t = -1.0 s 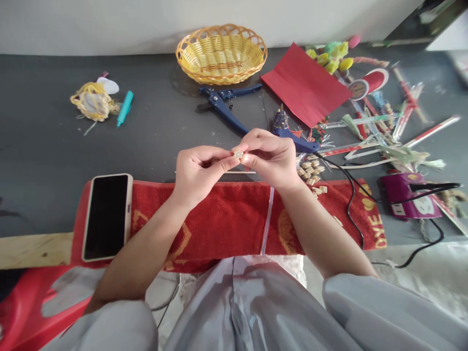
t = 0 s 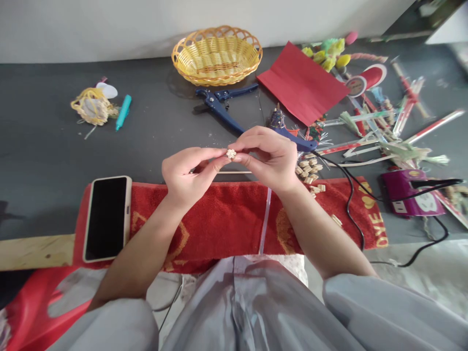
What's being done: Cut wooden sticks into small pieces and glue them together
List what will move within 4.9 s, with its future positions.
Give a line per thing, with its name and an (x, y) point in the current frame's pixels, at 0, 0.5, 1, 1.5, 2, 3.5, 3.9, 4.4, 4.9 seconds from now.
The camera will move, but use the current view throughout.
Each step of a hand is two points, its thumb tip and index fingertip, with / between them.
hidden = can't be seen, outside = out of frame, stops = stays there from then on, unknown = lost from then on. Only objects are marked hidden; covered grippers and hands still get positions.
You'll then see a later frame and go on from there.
small bundle of glued wooden stick pieces: (231, 154) (229, 156) (229, 156) (227, 147) (229, 147) (227, 149) (210, 138) (210, 138) (220, 144)
left hand: (230, 157)/(229, 155) (230, 159)/(226, 159) (229, 161)/(225, 159) (230, 149)/(225, 151) (233, 150)/(230, 153) (228, 150)/(224, 160) (212, 139)/(217, 142) (213, 140)/(208, 142) (222, 149)/(221, 144)
right hand: (231, 160)/(227, 153) (230, 161)/(224, 156) (229, 165)/(226, 159) (231, 155)/(223, 146) (230, 157)/(224, 144) (234, 148)/(230, 153) (255, 139)/(250, 142) (245, 137)/(248, 149) (238, 146)/(237, 145)

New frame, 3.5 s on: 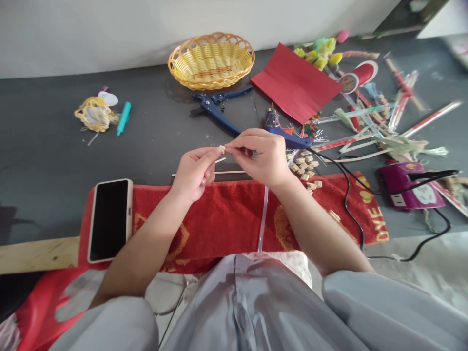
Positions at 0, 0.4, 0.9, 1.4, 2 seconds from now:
small bundle of glued wooden stick pieces: (222, 149) (206, 139) (205, 140) (216, 145) (223, 144)
left hand: (222, 150)/(219, 160) (207, 140)/(212, 143) (209, 141)/(204, 143) (217, 150)/(217, 145) (225, 150)/(224, 146)
right hand: (229, 148)/(225, 153) (249, 139)/(244, 142) (240, 137)/(244, 149) (233, 146)/(232, 145) (233, 137)/(239, 152)

